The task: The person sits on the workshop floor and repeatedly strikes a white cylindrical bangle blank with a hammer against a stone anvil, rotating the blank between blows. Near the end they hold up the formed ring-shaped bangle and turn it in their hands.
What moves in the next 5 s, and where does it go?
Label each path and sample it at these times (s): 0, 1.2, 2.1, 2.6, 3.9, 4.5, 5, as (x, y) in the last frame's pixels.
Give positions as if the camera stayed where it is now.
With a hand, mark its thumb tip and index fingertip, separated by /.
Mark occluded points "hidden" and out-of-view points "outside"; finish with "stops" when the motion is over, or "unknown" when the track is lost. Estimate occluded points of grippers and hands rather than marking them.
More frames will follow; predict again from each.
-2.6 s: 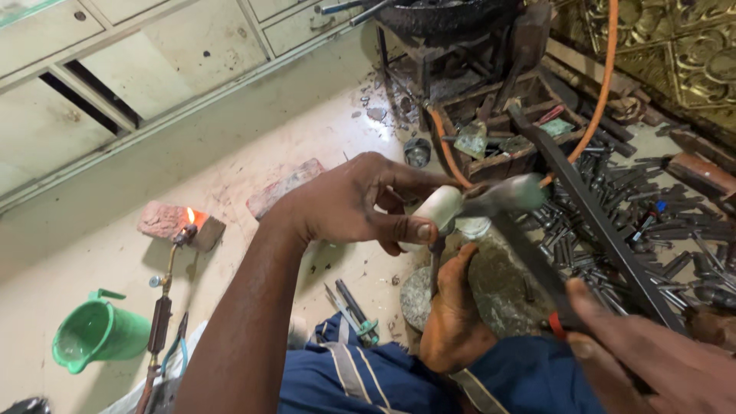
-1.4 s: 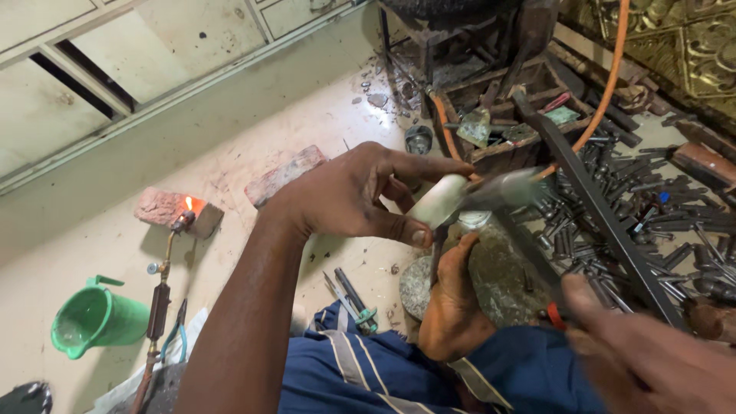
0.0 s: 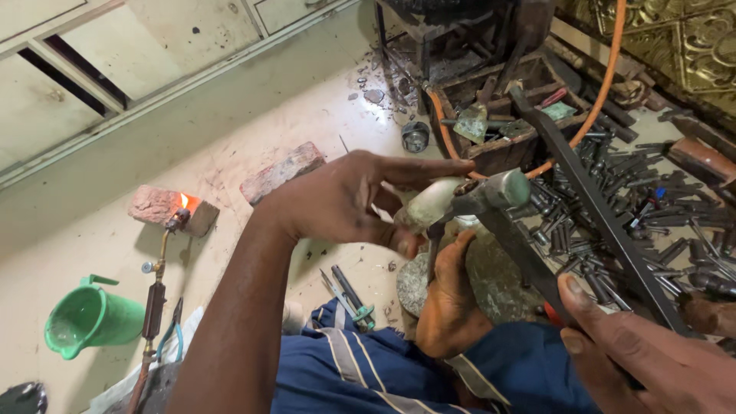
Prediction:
steel hammer with dark handle: (515, 241) (515, 237) (514, 233) (516, 233) (528, 233) (557, 237) (537, 244)
left hand: (425, 252)/(477, 170) (421, 235)/(453, 167) (405, 253)/(456, 170) (418, 253)/(464, 166) (420, 245)/(450, 171) (414, 248)/(458, 167) (413, 249)/(458, 168)
right hand: (568, 340)/(559, 284) (580, 343)/(581, 290) (578, 335)/(580, 280) (582, 341)/(584, 287) (567, 340)/(565, 293) (595, 338)/(595, 310) (596, 364)/(592, 327)

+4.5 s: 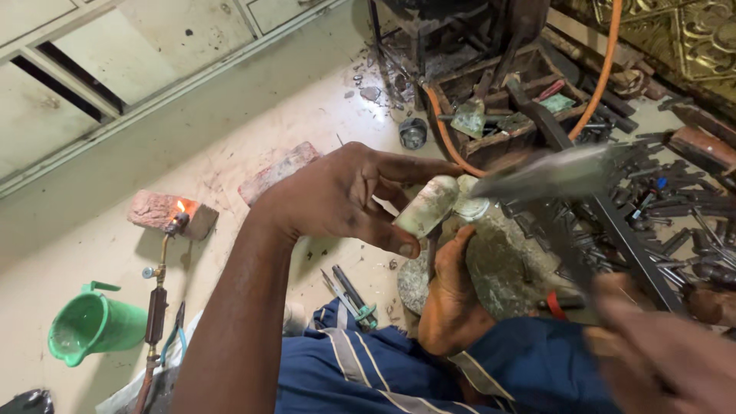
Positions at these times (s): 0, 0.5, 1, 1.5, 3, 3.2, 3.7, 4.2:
steel hammer with dark handle: (557, 232) (536, 241) (523, 235) (533, 230) (559, 222) (522, 222) (521, 223) (537, 226)
left hand: (410, 250)/(452, 165) (408, 251)/(452, 167) (410, 256)/(458, 169) (406, 253)/(450, 168) (409, 245)/(451, 163) (414, 249)/(456, 172) (415, 241)/(455, 167) (413, 234)/(445, 168)
right hand: (597, 335)/(597, 305) (599, 361)/(595, 324) (585, 343)/(579, 285) (589, 348)/(583, 295) (598, 316)/(605, 256) (584, 334)/(577, 285) (593, 330)/(586, 276) (580, 342)/(578, 285)

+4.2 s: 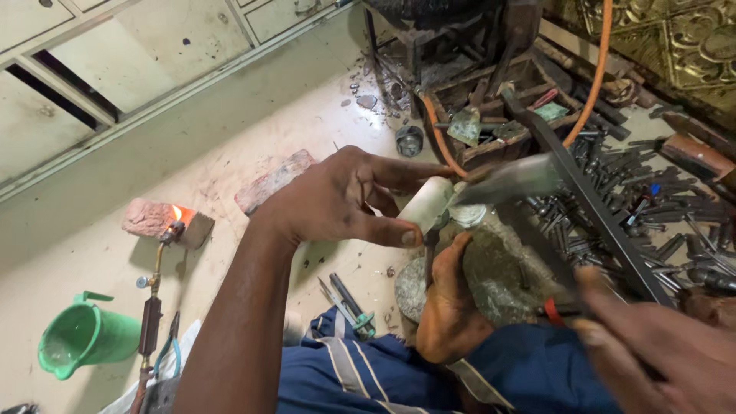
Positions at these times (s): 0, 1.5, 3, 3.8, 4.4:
steel hammer with dark handle: (532, 236) (513, 236) (511, 239) (510, 240) (541, 231)
left hand: (408, 246)/(439, 179) (415, 251)/(452, 177) (424, 232)/(447, 171) (411, 255)/(450, 172) (412, 254)/(449, 177)
right hand: (577, 353)/(574, 296) (578, 340)/(577, 282) (577, 345)/(577, 295) (594, 347)/(594, 286) (593, 330)/(599, 288)

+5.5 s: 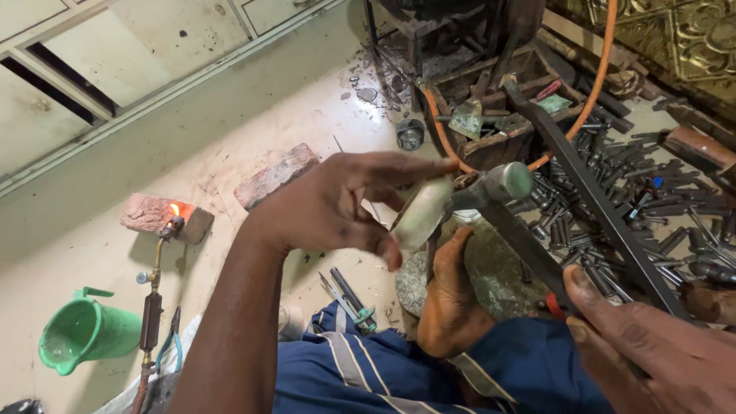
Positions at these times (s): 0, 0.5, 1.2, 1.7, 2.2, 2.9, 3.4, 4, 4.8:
white bangle blank: (422, 214) (424, 208) (427, 202) (433, 197) (430, 200) (427, 204) (430, 202) (432, 197) (432, 204)
steel hammer with dark handle: (514, 235) (565, 230) (529, 229) (539, 231) (515, 243) (520, 240) (518, 239) (563, 231) (523, 238)
left hand: (410, 255)/(452, 156) (403, 257)/(448, 169) (410, 248)/(444, 174) (418, 240)/(444, 167) (421, 238)/(454, 146) (412, 250)/(452, 159) (419, 246)/(460, 158) (420, 234)/(449, 164) (417, 247)/(456, 160)
right hand: (585, 339)/(581, 282) (603, 325)/(602, 276) (597, 329)/(594, 297) (586, 340)/(587, 303) (579, 345)/(569, 287) (583, 343)/(582, 285) (590, 331)/(598, 281) (588, 328)/(586, 296) (590, 337)/(593, 280)

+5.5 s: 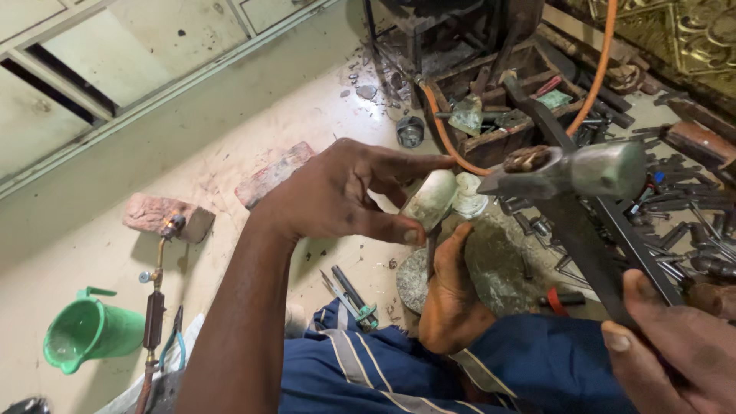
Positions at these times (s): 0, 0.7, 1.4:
steel hammer with dark handle: (577, 236) (532, 231) (516, 240)
left hand: (419, 239)/(454, 159) (419, 228)/(440, 167) (416, 236)/(449, 161)
right hand: (586, 338)/(582, 296) (592, 329)/(595, 288) (585, 340)/(591, 294)

